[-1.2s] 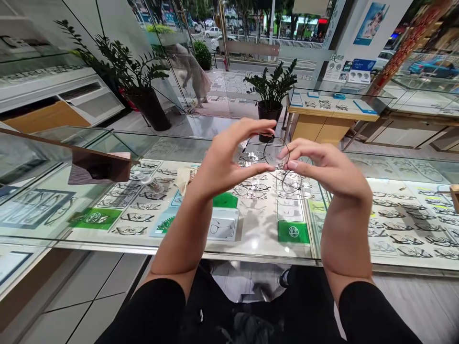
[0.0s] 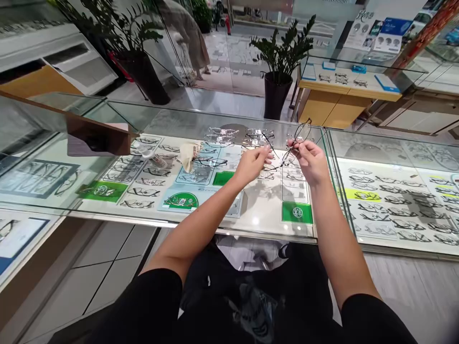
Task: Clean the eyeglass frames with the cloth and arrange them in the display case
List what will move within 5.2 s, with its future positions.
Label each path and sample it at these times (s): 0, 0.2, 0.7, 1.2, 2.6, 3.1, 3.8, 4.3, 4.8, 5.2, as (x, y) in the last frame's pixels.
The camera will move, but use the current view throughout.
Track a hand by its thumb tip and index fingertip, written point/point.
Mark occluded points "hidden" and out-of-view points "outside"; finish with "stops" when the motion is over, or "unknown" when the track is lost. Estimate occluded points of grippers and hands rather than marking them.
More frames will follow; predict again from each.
thin dark round eyeglasses: (293, 143) (290, 141) (278, 149) (277, 149) (214, 153) (214, 155) (216, 147) (215, 143) (278, 142) (275, 149)
left hand: (271, 144)/(273, 156) (273, 144)/(277, 152) (273, 148)/(276, 148) (279, 156)/(277, 158) (215, 151)/(216, 151) (213, 154)/(215, 153) (217, 143)/(217, 140) (218, 136)/(217, 136) (276, 147)/(271, 149) (276, 154)/(270, 157)
right hand: (297, 145)/(296, 149) (293, 145)/(292, 150) (280, 151)/(281, 155) (277, 151)/(276, 154) (291, 144)/(303, 164) (288, 146)/(299, 166) (297, 143)/(303, 162) (302, 140)/(304, 162) (300, 143)/(302, 163) (298, 141)/(300, 163)

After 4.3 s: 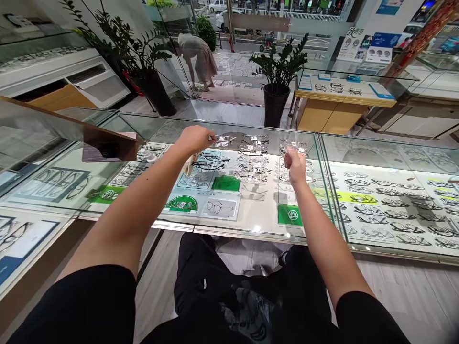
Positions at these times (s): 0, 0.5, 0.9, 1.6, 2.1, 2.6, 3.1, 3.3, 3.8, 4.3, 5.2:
thin dark round eyeglasses: (213, 149) (267, 147) (265, 153) (263, 149) (264, 150) (261, 151) (268, 155) (269, 154) (271, 154) (256, 137) (264, 150)
left hand: (215, 143)/(214, 143) (265, 151)/(261, 153) (265, 157)/(261, 161) (261, 153)/(259, 155) (263, 154)/(262, 157) (261, 154)/(258, 159) (267, 158)/(264, 162) (266, 157)/(264, 161) (267, 157)/(265, 161) (247, 143)/(247, 146) (262, 154)/(262, 156)
right hand: (288, 144)/(293, 165) (286, 146)/(290, 166) (284, 145)/(289, 166) (263, 157)/(268, 160) (264, 157)/(268, 160) (290, 144)/(292, 147) (269, 154)/(271, 157) (271, 155)/(273, 157) (273, 160)/(277, 146) (279, 154)/(287, 150) (259, 160)/(260, 157)

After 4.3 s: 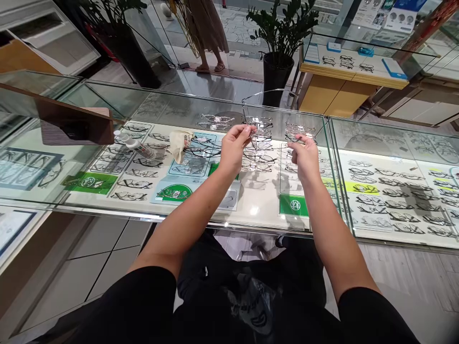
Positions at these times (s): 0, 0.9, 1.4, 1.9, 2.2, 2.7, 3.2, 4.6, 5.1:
thin dark round eyeglasses: (262, 119) (272, 137) (290, 130) (295, 128) (286, 131) (264, 153) (263, 155) (279, 154) (279, 153)
small white spray bottle: (139, 147) (139, 147) (176, 141) (212, 134) (240, 129) (251, 142) (252, 144) (128, 132) (125, 149)
left hand: (252, 127)/(251, 131) (270, 142)/(269, 144) (143, 138)/(95, 126) unknown
right hand: (287, 141)/(297, 137) (266, 149)/(266, 144) (282, 141)/(278, 142) (289, 137)/(285, 141) (281, 142)/(277, 146) (267, 150)/(266, 159) (266, 152)/(265, 160) (287, 140)/(282, 146) (285, 142)/(283, 146)

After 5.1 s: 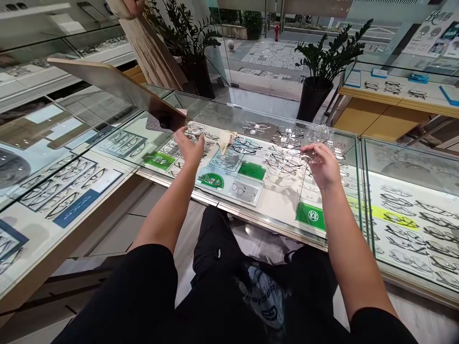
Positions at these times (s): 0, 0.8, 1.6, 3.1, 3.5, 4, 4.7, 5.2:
thin dark round eyeglasses: (306, 155) (306, 155) (313, 153) (297, 154) (298, 154) (299, 155) (298, 153) (295, 159)
beige cleaning cloth: (225, 141) (210, 133) (291, 139) (285, 147) (288, 143) (290, 145) (293, 146) (293, 149)
small white spray bottle: (191, 138) hidden (203, 130) stops
left hand: (201, 138)/(191, 131) (204, 127)/(202, 131) (286, 117)/(280, 124) (290, 127)/(285, 132) (291, 131)/(290, 125) (281, 147)/(295, 122) (298, 142)/(298, 125) (304, 139)/(303, 143)
right hand: (313, 146)/(310, 149) (313, 146)/(310, 149) (321, 142)/(317, 147) (306, 148)/(303, 154) (308, 147)/(305, 153) (308, 148)/(305, 154) (298, 153)/(295, 159) (296, 153)/(296, 160)

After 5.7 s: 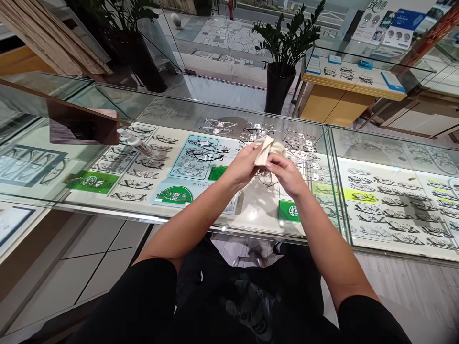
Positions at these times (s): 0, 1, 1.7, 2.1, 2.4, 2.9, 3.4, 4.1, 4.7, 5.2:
thin dark round eyeglasses: (268, 168) (274, 161) (271, 161) (269, 165) (268, 165) (266, 169) (267, 168) (264, 167) (266, 165) (273, 153)
beige cleaning cloth: (268, 152) (267, 153) (269, 151) (269, 152) (269, 149) (268, 155) (268, 151) (264, 151) (263, 149) (259, 139)
left hand: (272, 141)/(270, 149) (277, 147)/(263, 151) (275, 150)/(272, 153) (270, 142)/(271, 145) (268, 140)/(273, 142) (272, 147)/(267, 148) (271, 149)/(265, 144) (266, 138)/(262, 149) (270, 139)/(265, 144) (255, 124)/(265, 127)
right hand: (264, 163)/(264, 170) (257, 169)/(266, 164) (275, 151)/(276, 160) (282, 153)/(280, 159) (271, 161)/(273, 163) (262, 167)/(262, 167) (262, 164)/(264, 165) (261, 164)/(262, 166) (262, 160)/(262, 161) (283, 152)/(280, 156)

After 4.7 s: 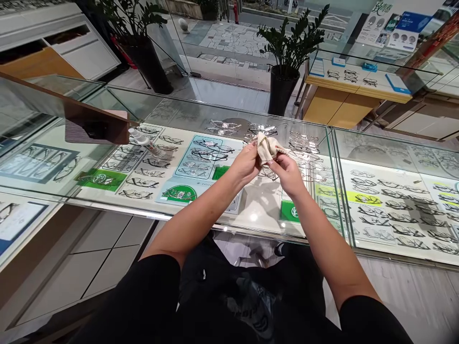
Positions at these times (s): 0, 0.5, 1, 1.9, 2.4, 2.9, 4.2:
thin dark round eyeglasses: (270, 164) (277, 153) (288, 150) (273, 156) (275, 163) (277, 159) (272, 158)
beige cleaning cloth: (268, 149) (264, 140) (260, 177) (269, 168) (270, 173) (278, 173) (277, 172)
left hand: (274, 139)/(269, 145) (260, 125)/(269, 128) (267, 159)/(257, 164) (282, 172)/(271, 168) (284, 176)/(274, 171) (284, 166)/(280, 166) (285, 166)/(278, 163)
right hand: (266, 160)/(265, 161) (287, 152)/(283, 156) (295, 171)/(285, 179) (276, 150)/(276, 155) (278, 154)/(278, 160) (282, 151)/(280, 155) (280, 152)/(279, 156)

